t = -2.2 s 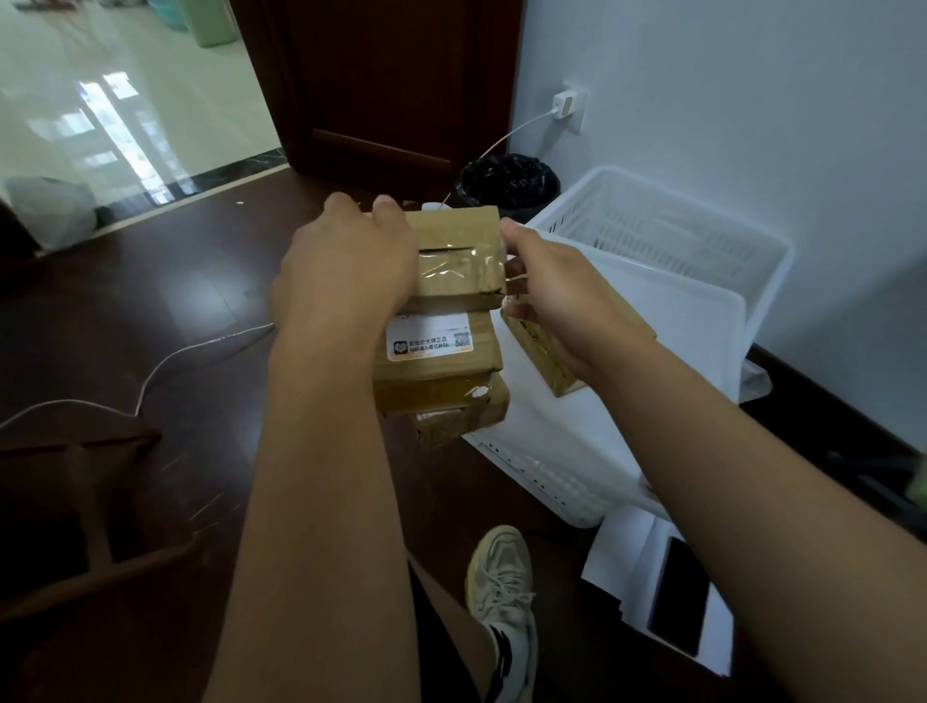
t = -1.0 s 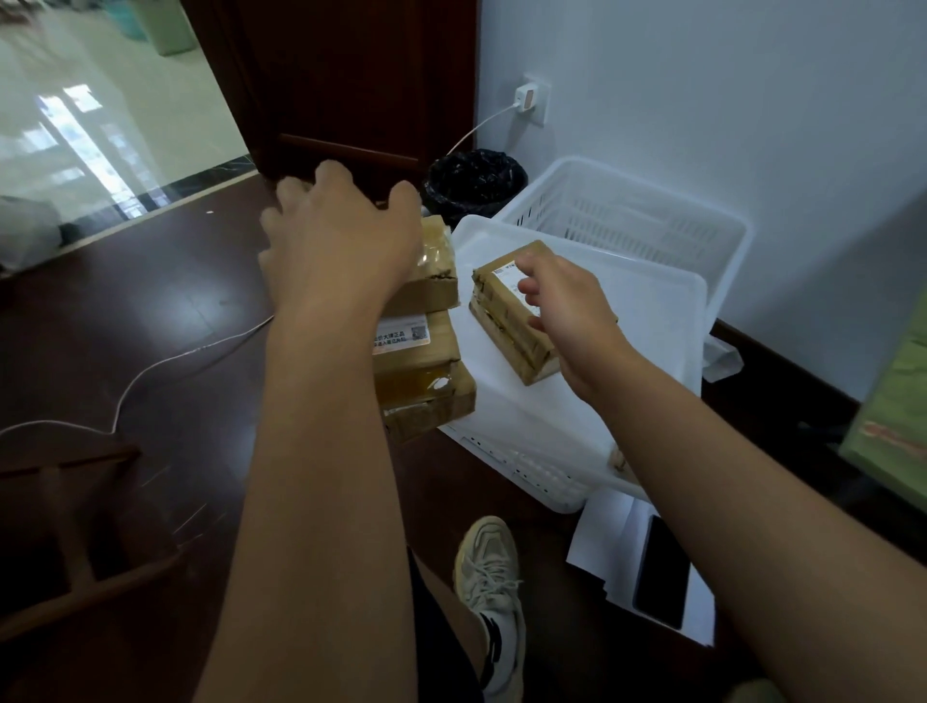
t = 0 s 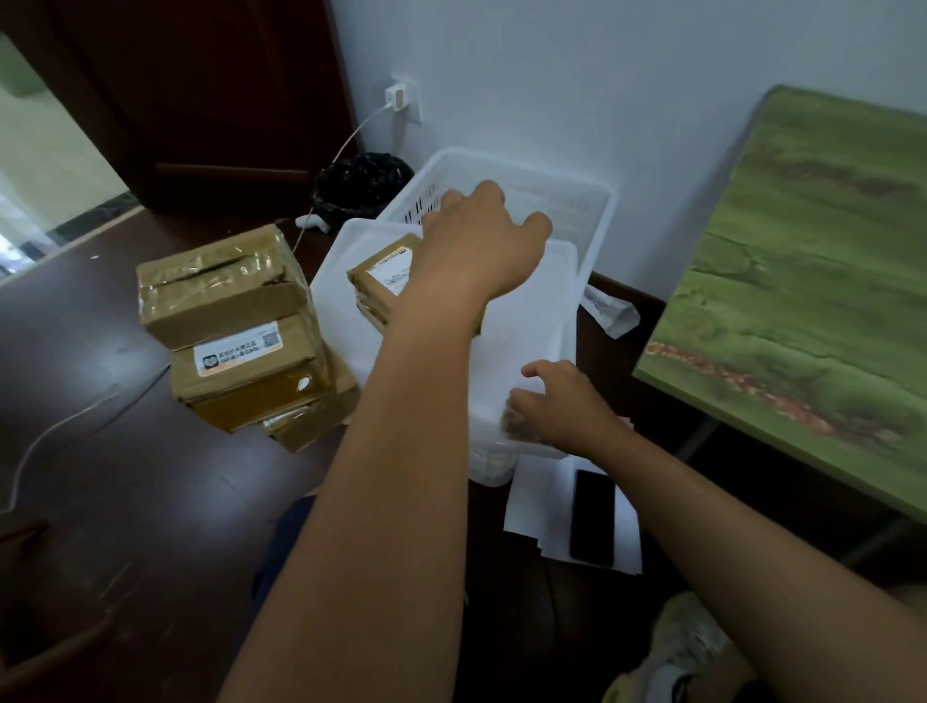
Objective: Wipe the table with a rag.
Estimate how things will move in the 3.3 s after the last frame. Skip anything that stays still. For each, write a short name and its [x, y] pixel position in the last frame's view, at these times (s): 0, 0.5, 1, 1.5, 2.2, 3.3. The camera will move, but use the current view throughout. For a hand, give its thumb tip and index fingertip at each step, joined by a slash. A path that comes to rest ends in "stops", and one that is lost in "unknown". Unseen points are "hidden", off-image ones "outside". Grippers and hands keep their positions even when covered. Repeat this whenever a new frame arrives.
pinkish-beige rag: [517, 420] [513, 419] [516, 414] [513, 413] [509, 360] [881, 323]
left hand: [539, 209]/[500, 192] [605, 222]/[567, 204] [611, 229]/[577, 215] [579, 224]/[545, 213] [612, 151]/[570, 207] [851, 301]/[860, 307]
right hand: [515, 391]/[523, 366] [521, 422]/[523, 405] [529, 421]/[530, 404] [529, 417]/[523, 404] [547, 326]/[545, 332] outside

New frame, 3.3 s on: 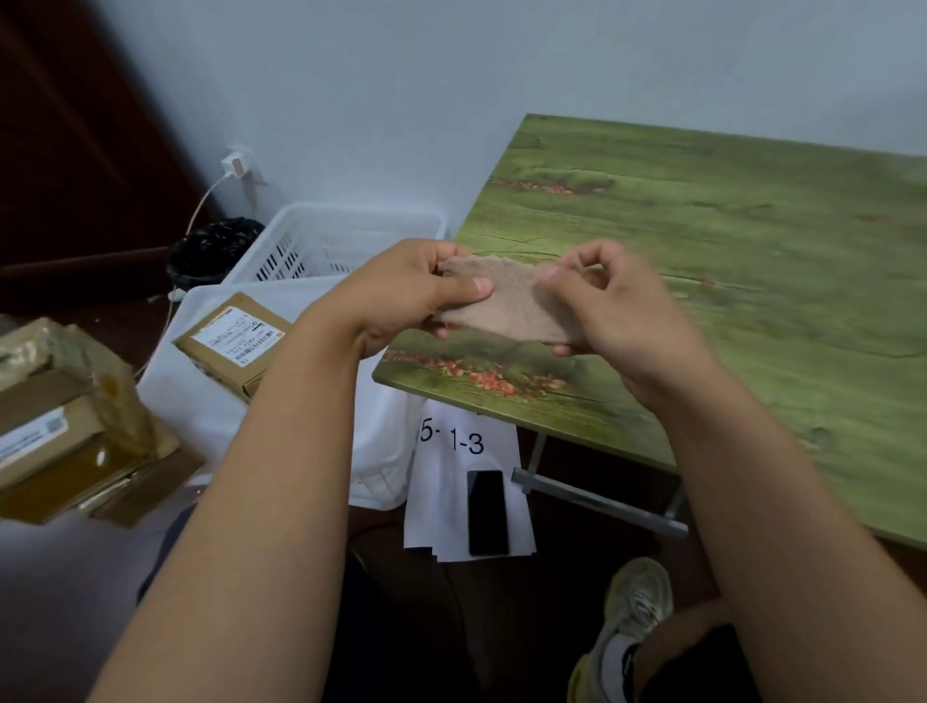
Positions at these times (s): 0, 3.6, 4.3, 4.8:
cardboard box with yellow tape and white label: [243, 345] [190, 330] [258, 342] [236, 396]
pinkish-beige rag: [510, 302] [585, 340] stops
left hand: [489, 290]/[483, 294] [215, 249]/[178, 226] [214, 310]/[214, 321] [202, 356]/[193, 361]
right hand: [539, 269]/[552, 271] [264, 336]/[252, 344] [289, 344]/[282, 361] [258, 396]/[255, 406]

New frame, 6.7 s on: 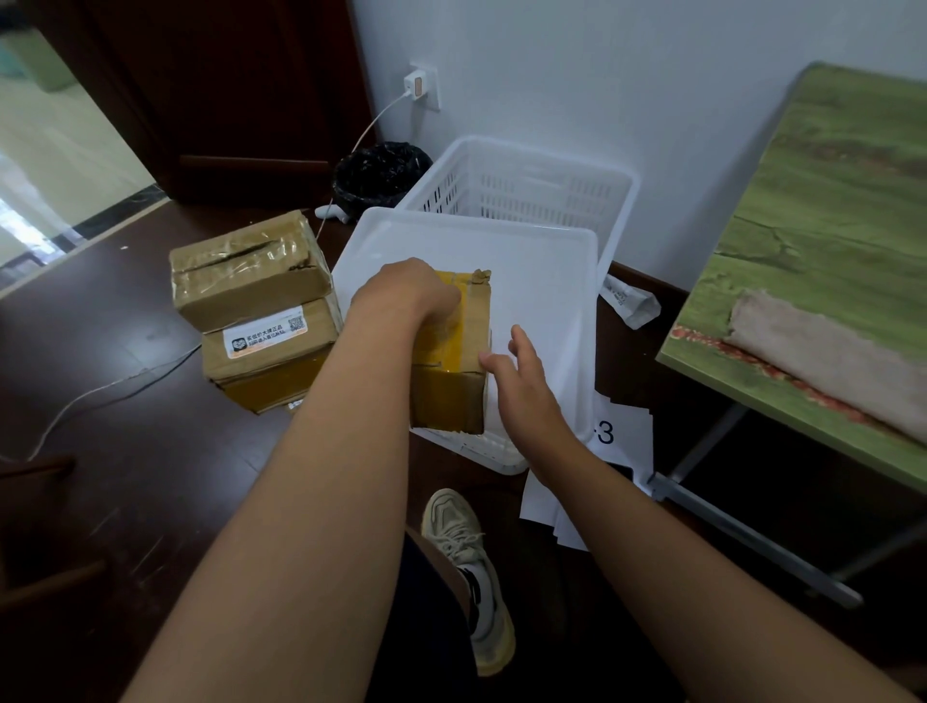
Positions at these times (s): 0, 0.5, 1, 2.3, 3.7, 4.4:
pinkish-beige rag: [831, 359] [831, 359] [831, 359] [719, 370] [726, 356] [714, 329]
left hand: [447, 295]/[429, 293] [451, 276]/[426, 280] [511, 197]/[506, 200] [822, 326]/[827, 318] [897, 236]/outside [778, 268]/[804, 247]
right hand: [489, 348]/[514, 321] [483, 338]/[509, 305] [532, 295]/[515, 297] [893, 360]/[919, 371] outside/[908, 299] outside/[919, 310]

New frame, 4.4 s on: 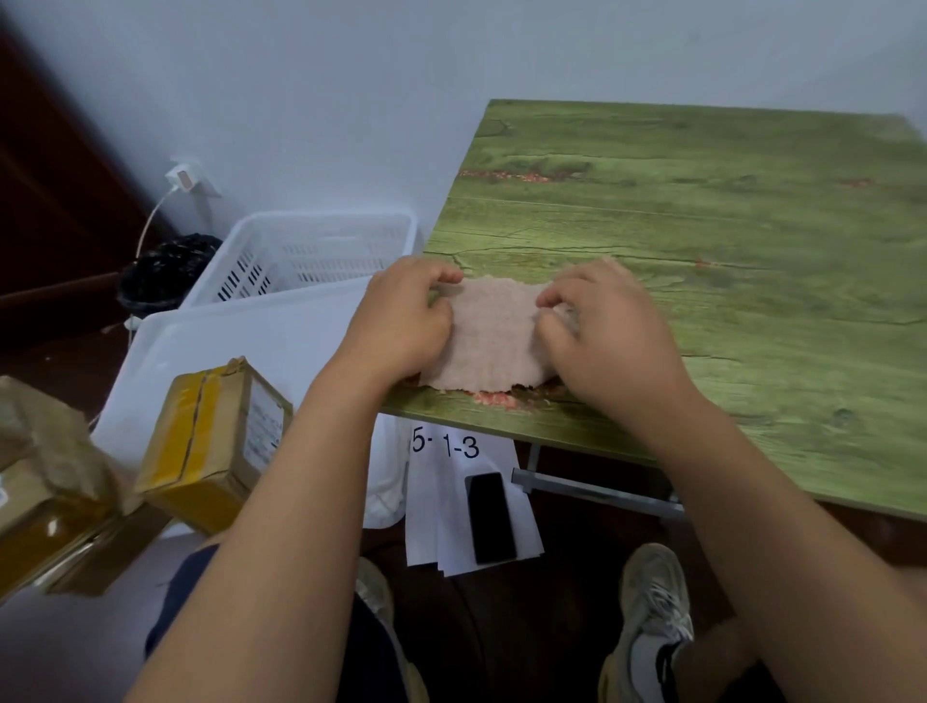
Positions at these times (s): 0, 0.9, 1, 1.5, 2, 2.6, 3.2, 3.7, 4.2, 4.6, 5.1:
pinkish-beige rag: [490, 335] [462, 340] [468, 332] [472, 321] [447, 353] [485, 361] [489, 382] [469, 358] [460, 361] [581, 371] [789, 407]
left hand: [438, 296]/[460, 270] [419, 301]/[419, 272] [420, 297]/[412, 268] [427, 301]/[408, 263] [461, 322]/[455, 337] [437, 282]/[447, 295] [436, 309]/[420, 290] [400, 264]/[425, 287] [392, 257]/[399, 262] [496, 309]/[475, 268] [568, 324]/[522, 274]
right hand: [549, 306]/[539, 300] [481, 367]/[486, 331] [480, 369]/[491, 317] [446, 432]/[486, 360] [479, 355]/[483, 383] [551, 289]/[544, 295] [533, 322]/[552, 294] [401, 375]/[413, 313] [387, 381]/[408, 313] [507, 391]/[522, 319] [695, 407]/[713, 339]

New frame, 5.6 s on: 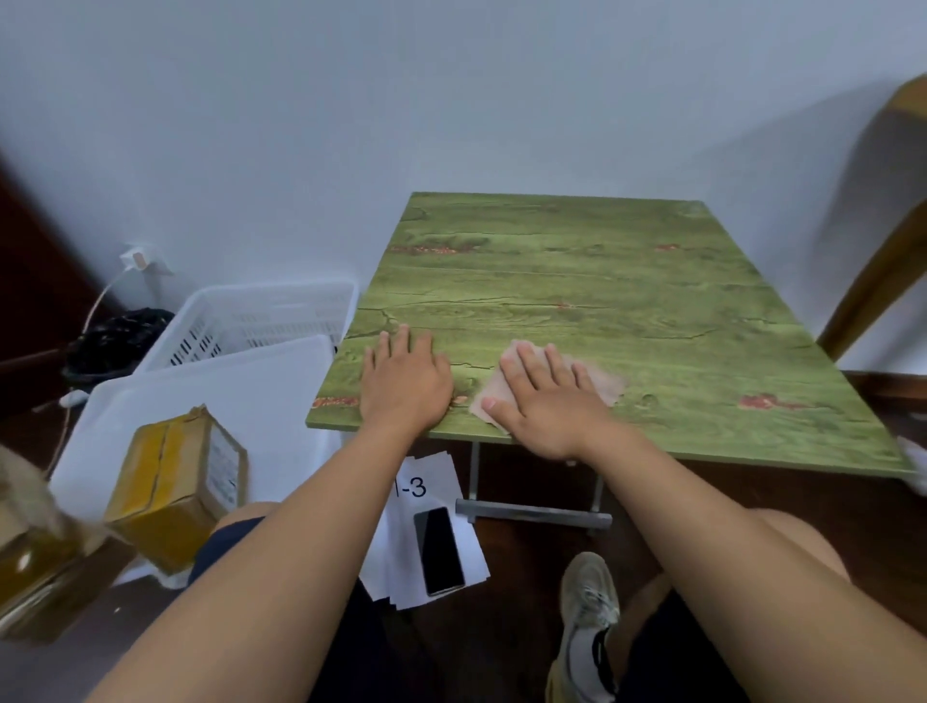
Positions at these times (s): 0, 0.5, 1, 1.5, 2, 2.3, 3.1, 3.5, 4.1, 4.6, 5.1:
pinkish-beige rag: [542, 386] [505, 375] [528, 374] [646, 376] [734, 400] [658, 394] [641, 394] [735, 408] [814, 407] [779, 368] [689, 346]
left hand: [438, 351]/[425, 328] [424, 336]/[428, 353] [418, 337]/[423, 365] [457, 348]/[433, 335] [462, 356]/[476, 332] [492, 349]/[479, 353] [488, 340]/[471, 327] [490, 345]/[471, 327] [494, 349]/[474, 335] stops
right hand: [487, 398]/[503, 351] [446, 392]/[458, 345] [474, 386]/[486, 339] [589, 377]/[606, 337] [668, 388]/[695, 353] [594, 389]/[620, 348] [582, 395]/[597, 349] [674, 401]/[694, 360] [765, 396]/[798, 369] [727, 359]/[766, 338] [631, 343]/[659, 313]

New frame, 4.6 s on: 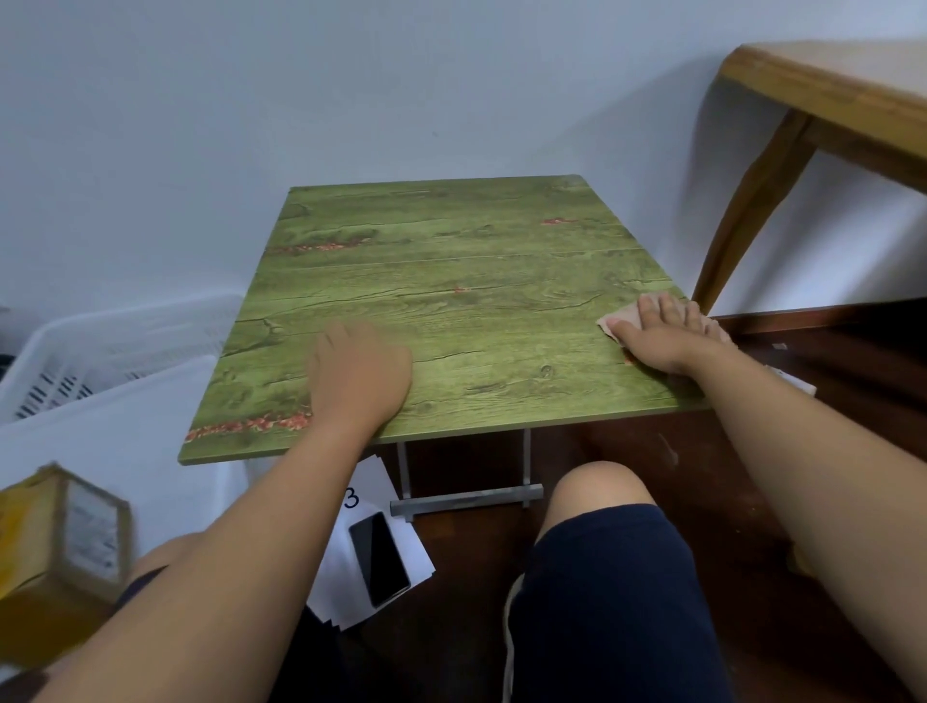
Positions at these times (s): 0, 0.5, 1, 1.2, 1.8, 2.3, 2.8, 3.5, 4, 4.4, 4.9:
pinkish-beige rag: [655, 323] [576, 314] [466, 313] [448, 315] [454, 339] [572, 335] [655, 333] [642, 306] [622, 293] [554, 293] [459, 303]
left hand: [391, 345]/[364, 338] [391, 345]/[364, 338] [374, 334]/[363, 334] [366, 307]/[359, 316] [348, 307]/[349, 314] [354, 309]/[352, 328] [358, 311]/[351, 327] [382, 317]/[363, 334] [393, 321]/[364, 333] [397, 324]/[364, 332] [386, 323]/[354, 318]
right hand: [610, 321]/[642, 297] [524, 318]/[547, 285] [407, 329]/[430, 289] [391, 335]/[407, 295] [400, 352]/[410, 312] [527, 335]/[536, 301] [608, 327]/[622, 298] [617, 302]/[633, 279] [577, 287]/[594, 267] [511, 291]/[524, 265] [413, 311]/[426, 278]

